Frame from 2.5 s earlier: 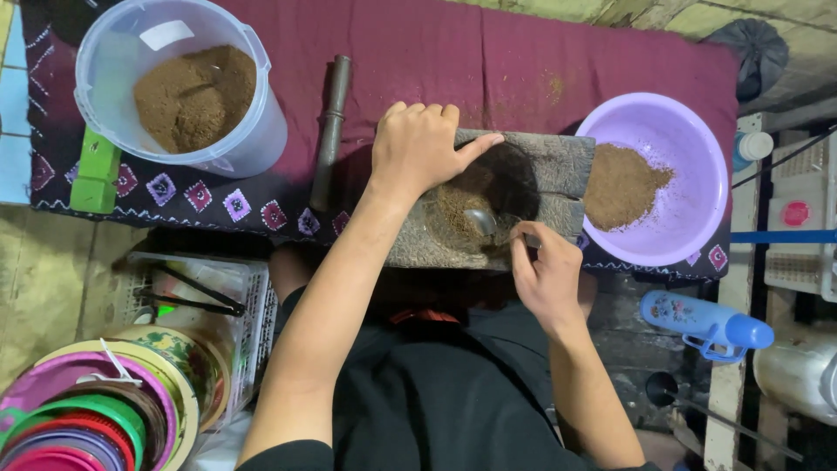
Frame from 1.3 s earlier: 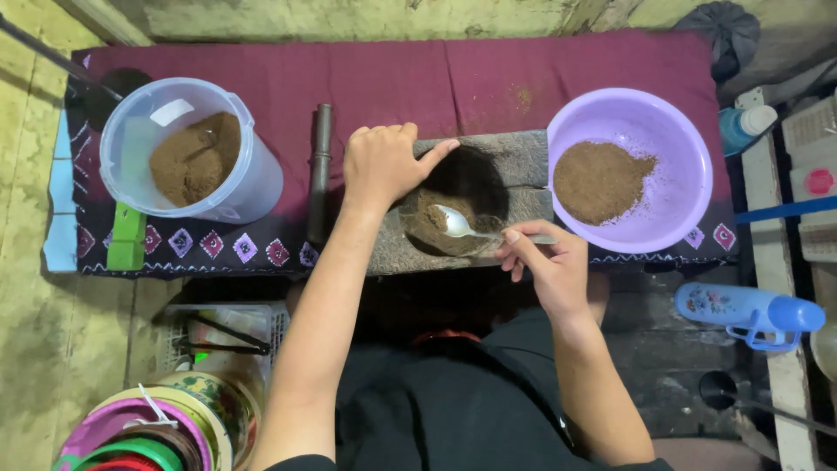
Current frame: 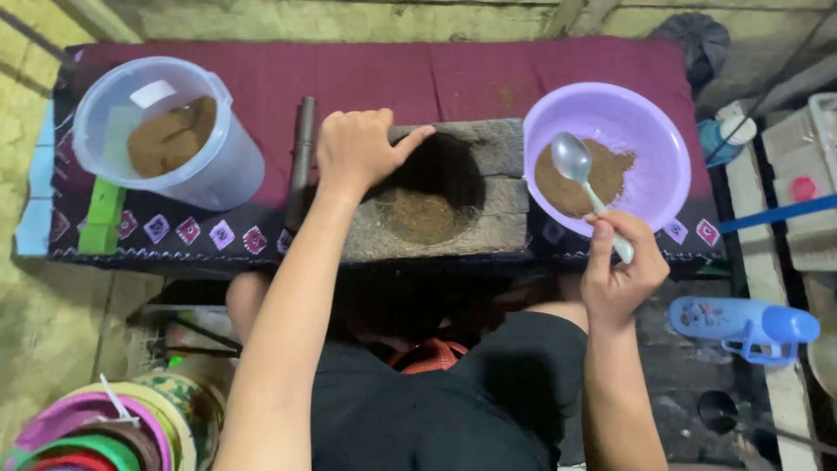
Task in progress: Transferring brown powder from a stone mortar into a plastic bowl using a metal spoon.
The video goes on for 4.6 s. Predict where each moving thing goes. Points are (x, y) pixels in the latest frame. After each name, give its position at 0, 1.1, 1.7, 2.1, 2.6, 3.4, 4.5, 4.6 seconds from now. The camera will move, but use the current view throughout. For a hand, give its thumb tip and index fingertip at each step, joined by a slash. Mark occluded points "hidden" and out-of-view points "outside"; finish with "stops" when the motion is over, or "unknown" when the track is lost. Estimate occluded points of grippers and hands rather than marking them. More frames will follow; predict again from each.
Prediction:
metal spoon: (590, 194) (419, 175) (443, 179) (448, 182) (456, 181) (445, 198) (449, 196) (473, 176)
right hand: (600, 216)/(596, 219) (431, 199)/(418, 181) (457, 201)/(450, 191) (466, 198)/(461, 192) (490, 201)/(484, 195) (490, 211)/(466, 194) (468, 185)/(458, 191) (495, 174)/(486, 176)

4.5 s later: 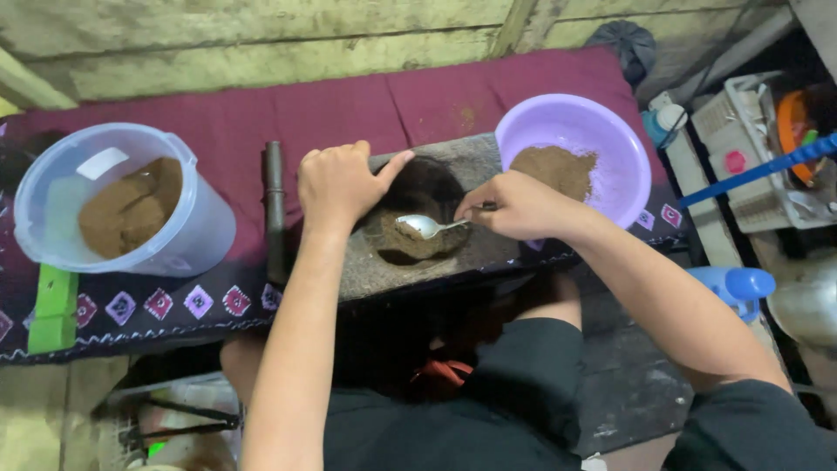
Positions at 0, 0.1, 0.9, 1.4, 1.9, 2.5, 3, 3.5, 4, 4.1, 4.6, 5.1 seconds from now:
metal spoon: (447, 226) (469, 204) (611, 168) (580, 198) (582, 193) (577, 181) (572, 184) (580, 177) (431, 185) (423, 185) (429, 209) (439, 192)
right hand: (465, 214)/(455, 220) (492, 199)/(481, 202) (630, 187)/(626, 176) (599, 203)/(601, 208) (602, 213)/(591, 218) (581, 203)/(587, 209) (580, 205)/(580, 209) (583, 195)/(594, 198) (459, 198)/(454, 196) (453, 202)/(447, 197) (456, 212)/(456, 211) (472, 212)/(459, 191)

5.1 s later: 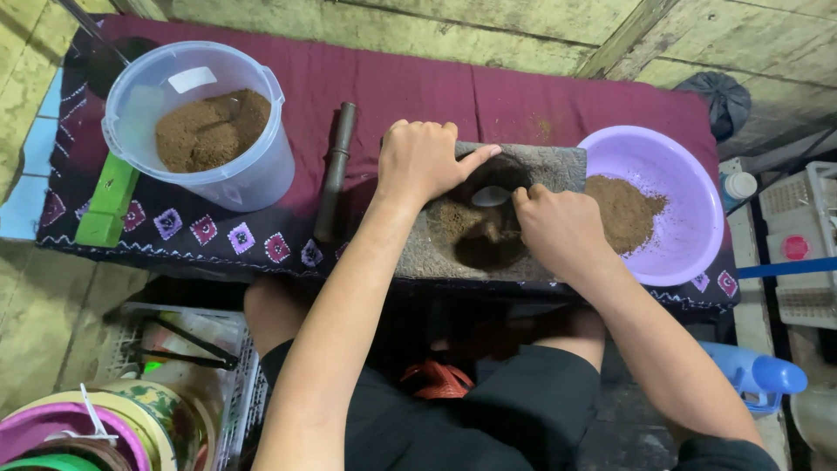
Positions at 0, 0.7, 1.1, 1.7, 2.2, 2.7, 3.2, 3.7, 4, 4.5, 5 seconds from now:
metal spoon: (507, 196) (493, 195) (495, 208) (497, 220) (495, 213) (488, 214) (494, 223) (505, 226) (504, 233) (485, 250) (489, 238)
right hand: (535, 225)/(528, 201) (524, 222)/(505, 197) (538, 217)/(509, 200) (536, 217)/(515, 213) (533, 218)/(514, 214) (525, 232)/(518, 221) (530, 231)/(524, 226) (537, 239)/(542, 235) (532, 236)/(543, 239) (505, 249)/(516, 258) (504, 240)/(500, 240)

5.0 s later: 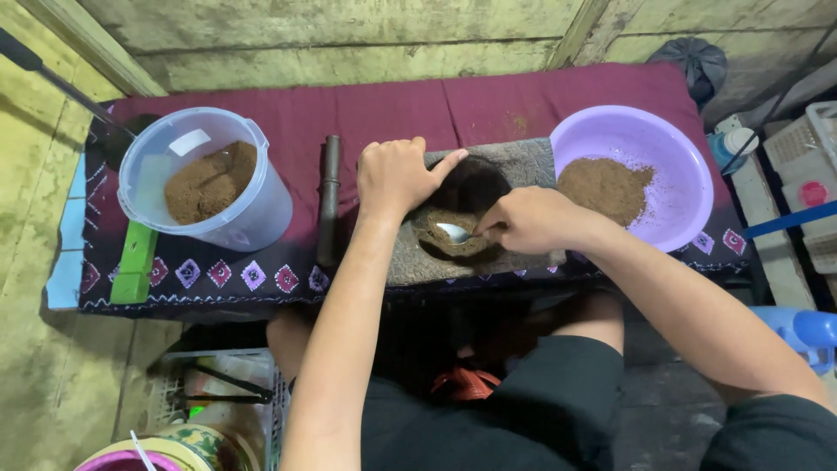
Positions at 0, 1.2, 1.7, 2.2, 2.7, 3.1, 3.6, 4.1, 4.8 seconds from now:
metal spoon: (469, 235) (593, 199) (594, 189) (588, 202) (586, 176) (597, 195) (594, 177) (611, 208) (613, 192)
right hand: (482, 235)/(482, 235) (607, 210)/(598, 209) (609, 210)/(592, 201) (596, 220)/(582, 211) (593, 198)/(581, 191) (605, 208)/(597, 202) (614, 205)/(593, 186) (628, 223)/(615, 217) (620, 207)/(614, 207)

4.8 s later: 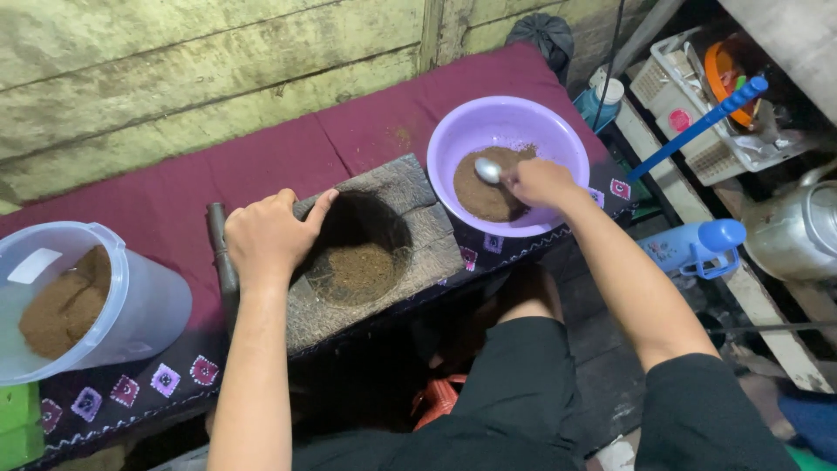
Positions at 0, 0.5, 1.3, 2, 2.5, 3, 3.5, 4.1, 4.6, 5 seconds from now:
metal spoon: (501, 177) (487, 153) (356, 242) (352, 253) (340, 258) (368, 255) (361, 256) (372, 222) (389, 238) (389, 256)
right hand: (511, 189)/(507, 189) (501, 165)/(493, 147) (393, 248)/(379, 241) (388, 260)/(368, 248) (367, 261)/(348, 256) (387, 247)/(373, 240) (396, 254)/(386, 252) (397, 220)/(395, 216) (416, 245)/(408, 240) (414, 259)/(411, 254)

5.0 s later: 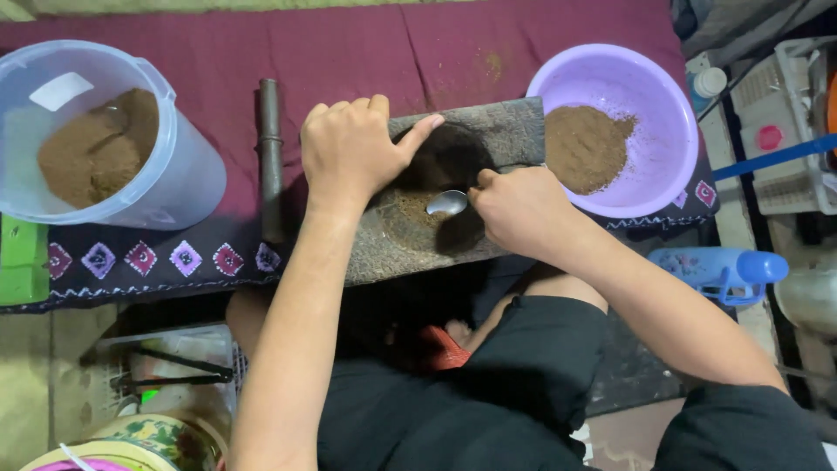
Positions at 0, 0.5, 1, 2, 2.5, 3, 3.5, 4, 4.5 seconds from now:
metal spoon: (466, 200) (448, 221) (542, 154) (639, 165) (611, 161) (617, 165) (612, 152) (601, 161) (609, 172)
right hand: (493, 212)/(490, 205) (471, 221)/(480, 223) (564, 158)/(547, 149) (663, 163)/(651, 155) (627, 141)/(627, 144) (629, 151)/(630, 150) (628, 140)/(629, 140) (620, 156)/(621, 157) (627, 166)/(623, 166)

